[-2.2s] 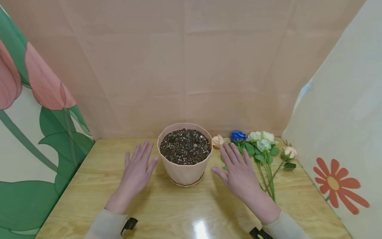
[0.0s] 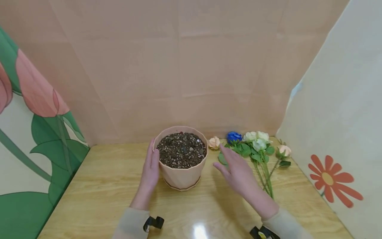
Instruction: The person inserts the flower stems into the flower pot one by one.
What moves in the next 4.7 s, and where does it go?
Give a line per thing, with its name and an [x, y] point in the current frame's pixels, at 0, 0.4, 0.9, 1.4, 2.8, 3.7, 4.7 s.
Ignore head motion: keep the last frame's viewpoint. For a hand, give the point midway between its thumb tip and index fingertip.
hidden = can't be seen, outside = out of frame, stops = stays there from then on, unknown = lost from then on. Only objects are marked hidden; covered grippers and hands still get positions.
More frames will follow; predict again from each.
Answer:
peach rose with stem: [223, 154] [223, 154] [223, 154] [223, 154] [229, 159] [232, 149] [238, 113]
right hand: [224, 153] [236, 149] [241, 155] [242, 162] [241, 168] [243, 155] [240, 128]

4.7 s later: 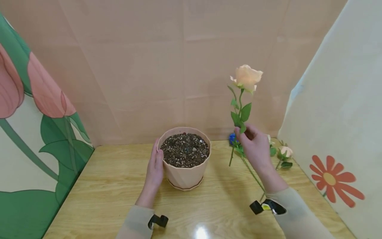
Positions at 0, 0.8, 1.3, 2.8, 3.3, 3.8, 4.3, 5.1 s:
peach rose with stem: [241, 112] [218, 95] [188, 101] [174, 110] [177, 109] [165, 116] [167, 117] [175, 112]
right hand: [242, 128] [217, 112] [190, 120] [179, 126] [181, 125] [175, 131] [175, 134] [180, 128]

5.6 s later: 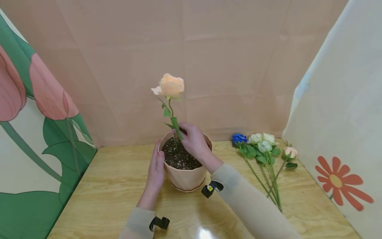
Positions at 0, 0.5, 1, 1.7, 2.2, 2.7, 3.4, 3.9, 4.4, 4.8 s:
peach rose with stem: [173, 115] [182, 110] [179, 111] stops
right hand: [180, 131] [186, 124] [186, 127] [187, 129] [187, 129] [185, 130] [192, 128] [219, 128] [243, 132] [252, 141]

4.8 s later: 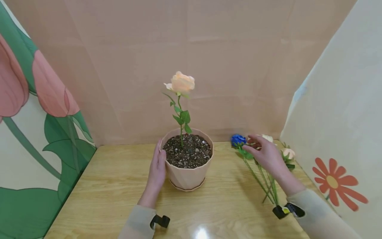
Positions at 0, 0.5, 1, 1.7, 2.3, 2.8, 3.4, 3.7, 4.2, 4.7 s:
blue rose with stem: [246, 161] [246, 161] [246, 161] [246, 161] [246, 161] [245, 162] [244, 155] [242, 147] [246, 129] [247, 106]
right hand: [252, 141] [254, 151] [255, 158] [255, 162] [255, 165] [255, 166] [252, 157] [250, 151] [253, 140] [248, 123]

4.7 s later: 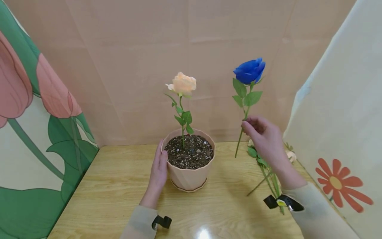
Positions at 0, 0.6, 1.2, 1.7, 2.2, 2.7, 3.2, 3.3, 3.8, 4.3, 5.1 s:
blue rose with stem: [248, 106] [227, 92] [205, 101] [198, 105] [196, 110] [196, 112] stops
right hand: [249, 123] [226, 113] [208, 115] [202, 119] [200, 124] stops

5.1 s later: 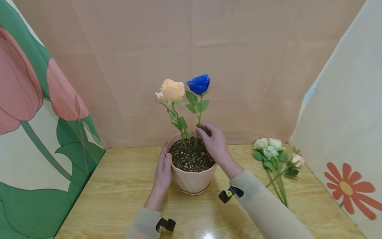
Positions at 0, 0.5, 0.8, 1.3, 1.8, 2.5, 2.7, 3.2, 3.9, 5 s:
right hand: [203, 128] [202, 131] [201, 131] [200, 132] [200, 132] [201, 132] [202, 130] [216, 129] [262, 139] [291, 166]

